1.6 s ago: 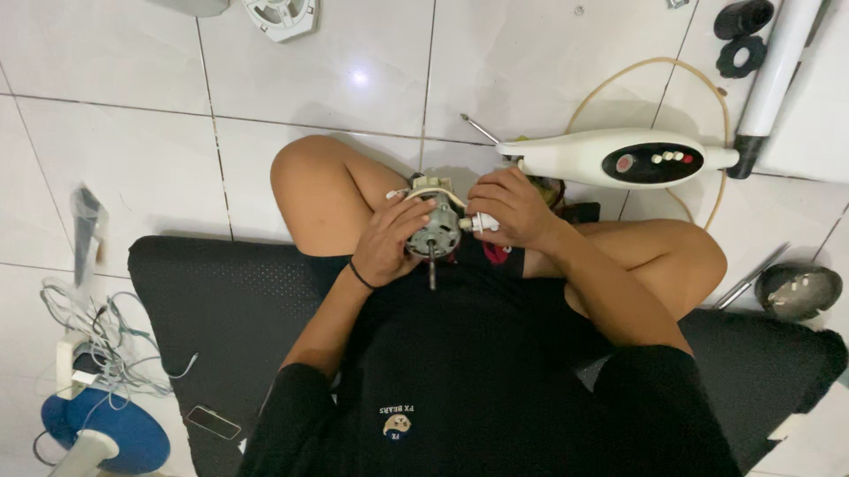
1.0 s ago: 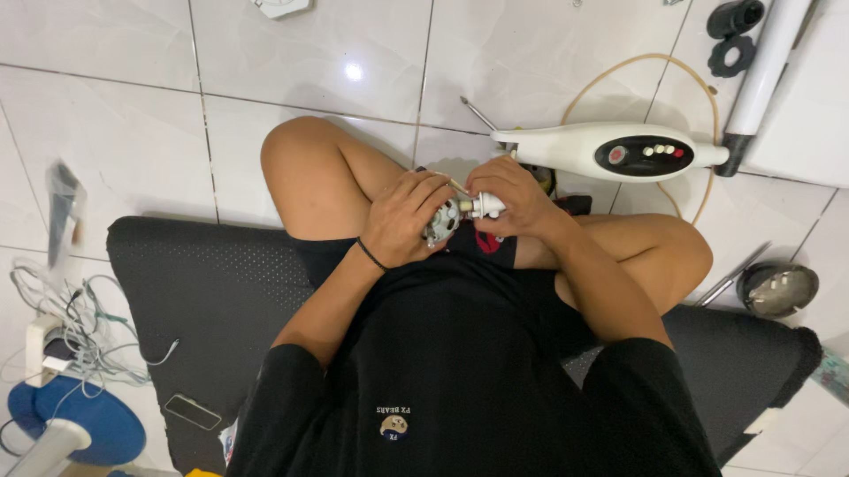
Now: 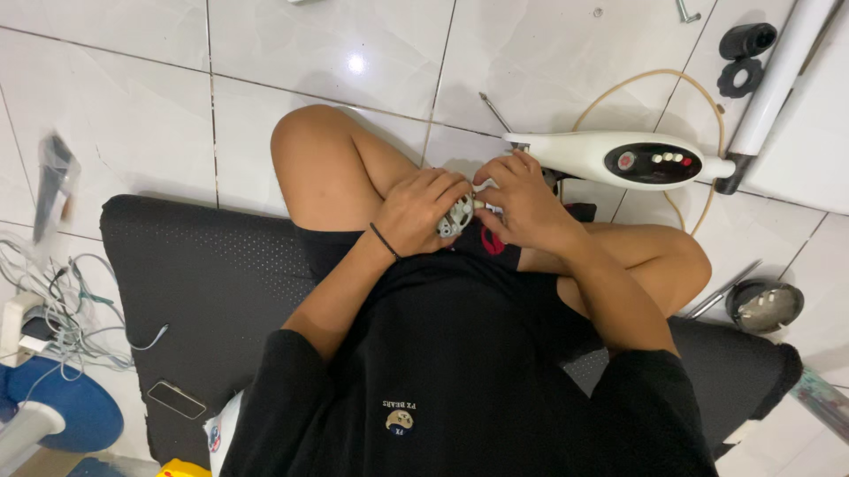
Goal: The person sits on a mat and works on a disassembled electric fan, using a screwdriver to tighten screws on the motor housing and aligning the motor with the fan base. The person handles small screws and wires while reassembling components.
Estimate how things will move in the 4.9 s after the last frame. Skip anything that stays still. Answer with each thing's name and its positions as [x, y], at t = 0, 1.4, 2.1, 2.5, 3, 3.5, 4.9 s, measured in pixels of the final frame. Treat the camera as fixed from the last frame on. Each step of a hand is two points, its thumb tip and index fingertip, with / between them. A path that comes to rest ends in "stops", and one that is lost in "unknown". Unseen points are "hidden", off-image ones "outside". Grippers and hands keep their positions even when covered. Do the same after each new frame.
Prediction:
grey fan motor with white neck bracket: [454, 216] [460, 214] [459, 214] [462, 214] [459, 208] [457, 203] [421, 84]
white fan control column with buttons: [620, 159] [620, 159] [620, 159] [620, 159] [620, 159] [620, 159] [614, 119]
left hand: [453, 235]/[469, 186] [454, 236]/[475, 188] [455, 237]/[478, 187] [459, 235]/[479, 186] [460, 229]/[475, 178] [461, 225]/[471, 174] [435, 57]/[418, 48]
right hand: [481, 215]/[483, 204] [511, 203]/[518, 191] [481, 220]/[482, 204] [492, 210]/[494, 199] [490, 223]/[486, 182] [493, 215]/[488, 184] [566, 126]/[587, 66]

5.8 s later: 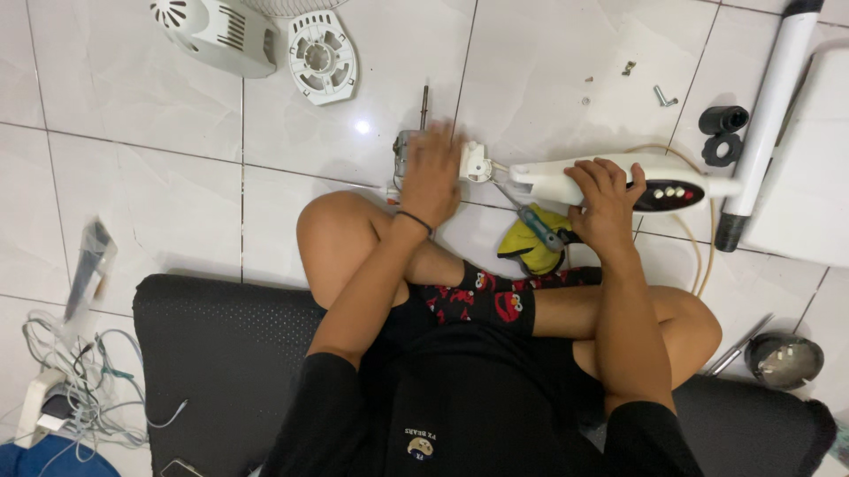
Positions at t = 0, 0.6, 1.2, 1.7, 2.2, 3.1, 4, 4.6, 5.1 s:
grey fan motor with white neck bracket: [414, 156] [416, 156] [421, 165] [418, 161] [421, 163] [433, 165] stops
white fan control column with buttons: [621, 183] [623, 170] [622, 167] [614, 164] [622, 163] stops
teal-handled screwdriver: [529, 219] [529, 219] [529, 219] [529, 219] [515, 214] [549, 256] [567, 212] [566, 208] [568, 219]
small dark screw: hidden hidden hidden hidden hidden [500, 232] [493, 155] [488, 104] [488, 104]
left hand: [451, 183]/[452, 137] [464, 182]/[474, 156] [480, 186]/[486, 163] [477, 172]/[479, 150] [471, 171]/[474, 142] [499, 232]/[502, 222] [474, 104]/[477, 97] [475, 221]/[473, 214] [481, 207]/[481, 207]
right hand: [575, 207]/[569, 171] [575, 201]/[566, 169] [580, 200]/[571, 157] [572, 189]/[567, 147] [514, 230]/[525, 211] [549, 266]/[550, 242] [564, 228]/[567, 207] [566, 219]/[566, 202] [570, 224]/[568, 209]

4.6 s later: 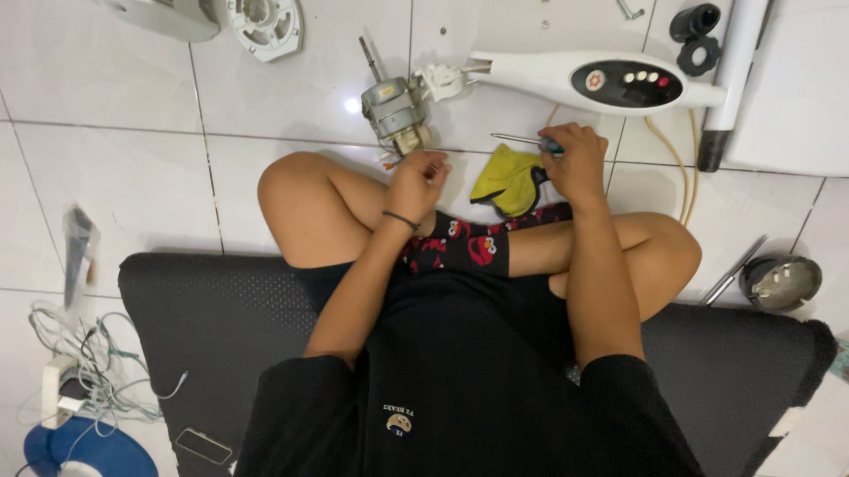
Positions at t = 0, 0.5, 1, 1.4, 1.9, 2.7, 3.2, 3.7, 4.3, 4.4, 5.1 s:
small thin metal pin: hidden hidden hidden hidden [436, 155] [395, 162] [389, 163] [478, 198] [505, 229] [506, 229] [508, 243]
left hand: [446, 167]/[444, 159] [459, 158]/[459, 158] [459, 157]/[458, 155] [460, 153]/[460, 151] [412, 167]/[404, 148] [393, 178]/[393, 164] [380, 180]/[380, 165] [468, 193]/[472, 186] [492, 227]/[500, 219] [494, 228]/[501, 218] [499, 247]/[504, 243]
right hand: [542, 156]/[540, 137] [547, 162]/[544, 145] [545, 153]/[547, 134] [549, 154]/[550, 135] [462, 159]/[459, 151] [460, 162]/[453, 151] [445, 172]/[447, 170] [481, 200]/[484, 199] [502, 237]/[509, 234] [504, 237]/[511, 233] [511, 245]/[515, 240]

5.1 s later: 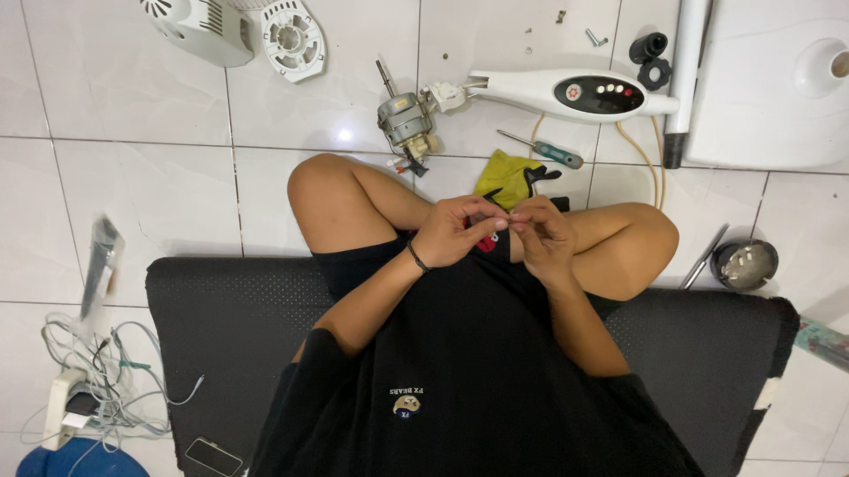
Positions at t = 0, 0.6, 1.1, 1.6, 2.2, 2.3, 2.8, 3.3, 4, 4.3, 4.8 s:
grey fan motor with white neck bracket: [403, 119] [403, 119] [403, 119] [403, 119] [403, 119] [403, 119] [391, 123] [379, 114] [376, 120] [370, 115] [370, 63]
white fan control column with buttons: [572, 93] [572, 93] [572, 93] [572, 93] [572, 93] [572, 93] [557, 104] [532, 134] [525, 131] [523, 130] [481, 173]
left hand: [503, 223]/[506, 221] [504, 224]/[511, 217] [505, 229]/[511, 217] [503, 225]/[505, 217] [455, 132]/[465, 137] [445, 123]/[457, 123] [471, 101]/[470, 103] [462, 139]/[458, 132] [403, 124]/[423, 113] [413, 118]/[418, 113] [450, 124]/[470, 79]
right hand: [513, 222]/[516, 217] [512, 225]/[518, 217] [517, 225]/[519, 218] [515, 224]/[518, 216] [567, 91]/[568, 89] [569, 70]/[573, 70] [551, 82]/[550, 81] [525, 89]/[530, 93] [522, 106]/[527, 102] [526, 107]/[529, 103] [536, 127]/[533, 118]

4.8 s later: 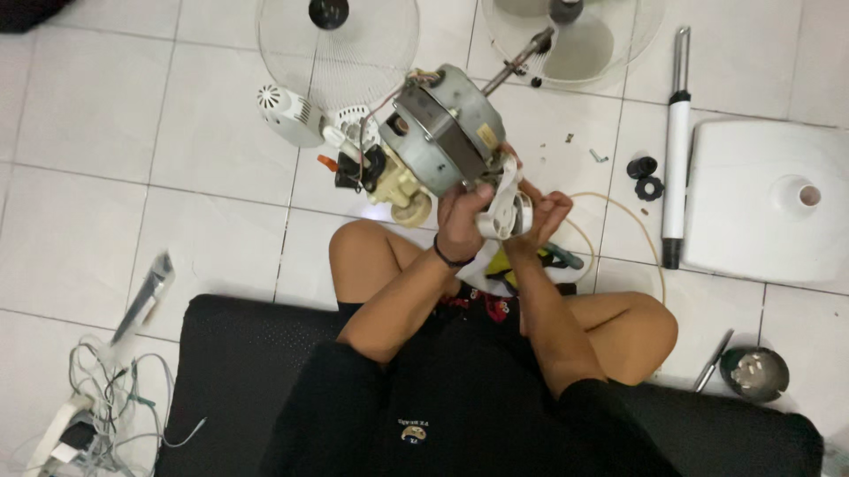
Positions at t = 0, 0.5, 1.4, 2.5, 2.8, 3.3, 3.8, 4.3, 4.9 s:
grey fan motor with white neck bracket: [442, 130] [452, 158] [435, 146] [420, 158] [410, 155] [415, 152] [412, 151] [418, 149] [403, 160]
white fan control column with buttons: [504, 232] [492, 254] [492, 248] [496, 249] [489, 248] [477, 243] [486, 250] [489, 243] [470, 231]
left hand: [484, 186]/[501, 156] [480, 234]/[491, 198] [450, 210]/[402, 178] [446, 226]/[417, 192] [432, 219]/[416, 193] [426, 205]/[395, 180] [421, 203]/[394, 175] [420, 196]/[397, 171] [386, 195]/[400, 175]
right hand: [550, 204]/[548, 197] [518, 225]/[515, 220] [515, 283]/[517, 276] [524, 283]/[524, 279] [511, 286]/[518, 281] [506, 271]/[494, 246] [504, 268]/[503, 264] [549, 244]/[542, 240] [540, 183]/[543, 182]

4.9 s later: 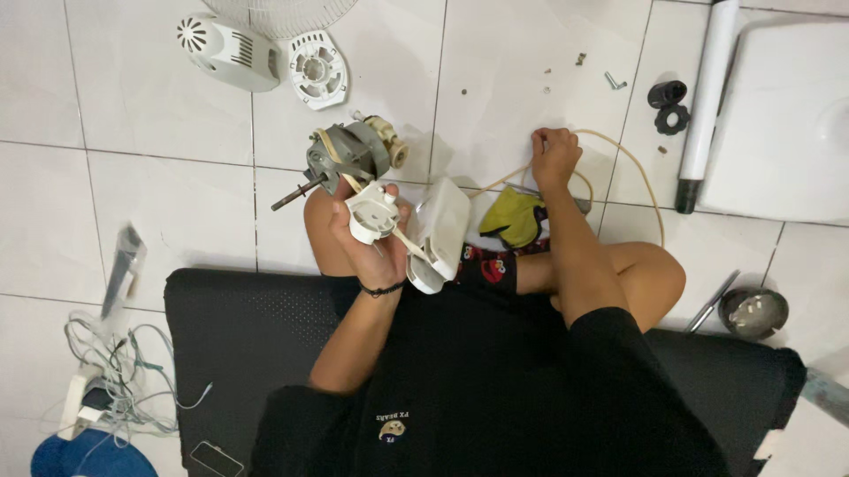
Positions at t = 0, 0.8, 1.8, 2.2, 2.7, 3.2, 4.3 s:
grey fan motor with white neck bracket: [350, 155] [355, 152] [358, 157] [358, 161] [363, 173] [374, 179] [368, 182]
white fan control column with buttons: [439, 233] [439, 227] [441, 228] [443, 228] [448, 243] [448, 247] [458, 263]
left hand: [333, 203]/[352, 168] [337, 193]/[359, 164] [341, 194]/[363, 168] [344, 198]/[363, 167] [348, 213]/[366, 179] [362, 223]/[383, 192] [368, 227]/[382, 193]
right hand: [534, 137]/[538, 135] [546, 141]/[547, 134] [534, 159]/[539, 156] [517, 173]/[521, 166] [461, 283]/[459, 294] [468, 288]/[457, 291] [486, 286]/[476, 276]

